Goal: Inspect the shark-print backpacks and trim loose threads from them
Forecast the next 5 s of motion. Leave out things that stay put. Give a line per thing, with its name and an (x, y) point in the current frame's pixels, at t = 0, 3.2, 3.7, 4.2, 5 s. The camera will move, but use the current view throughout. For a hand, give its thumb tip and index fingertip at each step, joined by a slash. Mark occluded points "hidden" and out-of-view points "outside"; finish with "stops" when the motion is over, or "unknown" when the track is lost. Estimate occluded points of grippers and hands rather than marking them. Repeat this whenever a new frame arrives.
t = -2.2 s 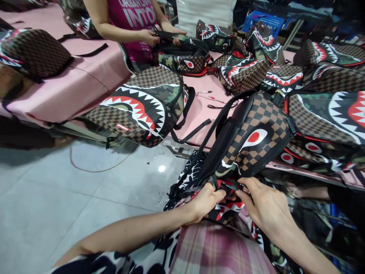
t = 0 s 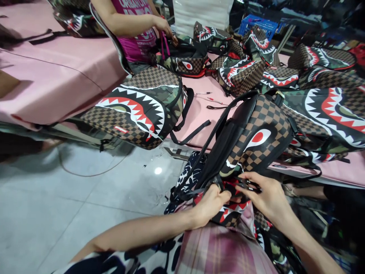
checkered and camo shark-print backpack: (242, 156) hidden hidden (237, 136) (244, 158)
small black thread snips: (249, 186) hidden hidden (237, 169) hidden

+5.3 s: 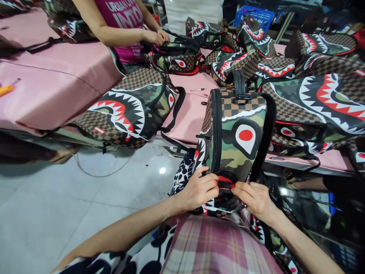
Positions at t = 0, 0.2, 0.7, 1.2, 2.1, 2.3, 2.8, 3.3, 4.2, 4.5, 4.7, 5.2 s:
checkered and camo shark-print backpack: (233, 152) (232, 151) (231, 148) (219, 147) (233, 98) (228, 94) (223, 89) (219, 110) (207, 81) (207, 89) (208, 88) (207, 100)
small black thread snips: hidden hidden (242, 202) (228, 168) (288, 120) (271, 103) (297, 42) outside (285, 23) (274, 23) (276, 1) outside
left hand: (216, 187)/(214, 193) (215, 187)/(215, 191) (218, 180)/(216, 183) (217, 101)/(208, 97) (221, 106)/(212, 107) (222, 106)/(212, 106) (218, 106)/(210, 107) (188, 108)/(188, 117) (234, 56)/(241, 15) (241, 49)/(229, 33) (242, 61)/(228, 42) (211, 91)/(216, 38)
right hand: (240, 193)/(232, 190) (244, 193)/(232, 190) (244, 190)/(233, 186) (232, 162)/(227, 164) (276, 119)/(287, 98) (269, 95)/(261, 87) (287, 40)/(281, 45) outside/(303, 10) (294, 23)/(285, 36) (280, 16)/(277, 25) (269, 8)/(266, 20) outside

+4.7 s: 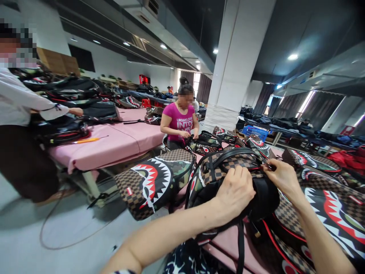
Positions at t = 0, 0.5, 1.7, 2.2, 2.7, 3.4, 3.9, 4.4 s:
checkered and camo shark-print backpack: (231, 194) (234, 212) (242, 222) (244, 220) (252, 229) (255, 234) (263, 271) outside
small black thread snips: (267, 164) (278, 175) (255, 164) (292, 198) (289, 201) (312, 256) hidden hidden
left hand: (253, 190)/(246, 179) (236, 204)/(241, 179) (238, 230)/(234, 215) (243, 219)/(251, 198) (247, 224)/(248, 198) (225, 193)/(224, 186) outside (244, 195)/(252, 202)
right hand: (264, 167)/(264, 168) (266, 170)/(260, 173) (251, 163)/(254, 175) (281, 195)/(275, 199) (281, 195)/(272, 197) (292, 236)/(287, 225) outside/(309, 273) unknown

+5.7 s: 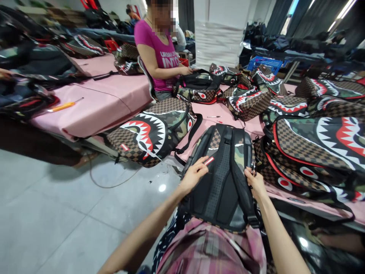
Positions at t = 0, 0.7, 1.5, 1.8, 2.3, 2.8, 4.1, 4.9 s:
small black thread snips: (253, 170) (254, 172) (252, 176) (242, 180) (246, 180) (257, 185) (251, 189) (252, 172)
left hand: (208, 169)/(207, 175) (231, 179)/(231, 176) (233, 179)/(234, 181) (232, 178)/(234, 181) (232, 187)/(231, 193) (241, 186)/(240, 185) (242, 182)/(237, 188) (202, 163)/(206, 150)
right hand: (244, 170)/(245, 168) (244, 170)/(249, 178) (247, 176)/(249, 173) (247, 181)/(244, 178) (250, 181)/(247, 178) (248, 184)/(249, 189) (253, 189)/(251, 187) (245, 171)/(249, 162)

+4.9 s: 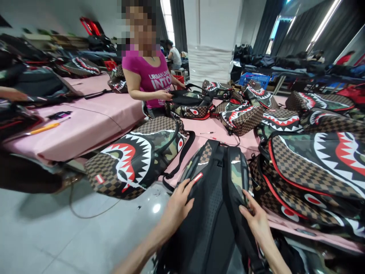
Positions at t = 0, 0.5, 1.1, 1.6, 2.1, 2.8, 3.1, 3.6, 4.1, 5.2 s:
checkered and camo shark-print backpack: (211, 213) (219, 176) (219, 174) (219, 179) (215, 181) (214, 179) (217, 174) (215, 178) (214, 177) (214, 174)
small black thread snips: (249, 205) (258, 166) (260, 167) (266, 183) (265, 194) (248, 152) (250, 146) stops
left hand: (190, 195)/(195, 179) (201, 162)/(202, 153) (246, 142)/(245, 143) (247, 139)/(237, 141) (244, 138)/(235, 141) (229, 152)/(231, 146) (232, 151)/(236, 144) (234, 153)/(238, 145) (233, 154)/(238, 146) (233, 156)/(240, 149)
right hand: (241, 204)/(244, 191) (249, 164)/(250, 161) (254, 167)/(252, 170) (260, 179)/(251, 182) (251, 190)/(246, 188) (250, 152)/(248, 152) (255, 147)/(252, 148) (252, 148)/(251, 149) (253, 146)/(251, 147) (252, 145)/(249, 146)

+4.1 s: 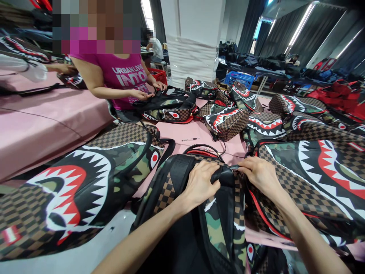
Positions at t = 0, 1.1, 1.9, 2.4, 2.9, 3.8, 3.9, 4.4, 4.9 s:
checkered and camo shark-print backpack: (191, 217) (188, 219) (191, 216) (186, 210) (184, 203) (169, 217) (168, 224) (159, 261) outside
small black thread snips: (234, 167) (235, 170) (236, 168) (237, 147) (200, 140) (197, 143) (199, 143) (165, 211) (127, 258)
left hand: (216, 179)/(221, 167) (215, 186)/(223, 176) (220, 185)/(224, 172) (170, 165)/(170, 150) (177, 140)/(179, 136) (122, 187)/(131, 198) (122, 187)/(131, 199) (125, 200)/(138, 205) (127, 212)/(144, 213)
right hand: (239, 166)/(236, 166) (237, 168)/(234, 167) (241, 164)/(238, 163) (228, 144)/(224, 146) (190, 142)/(190, 142) (189, 148)/(193, 150) (191, 146)/(195, 148) (146, 215)/(148, 218) outside

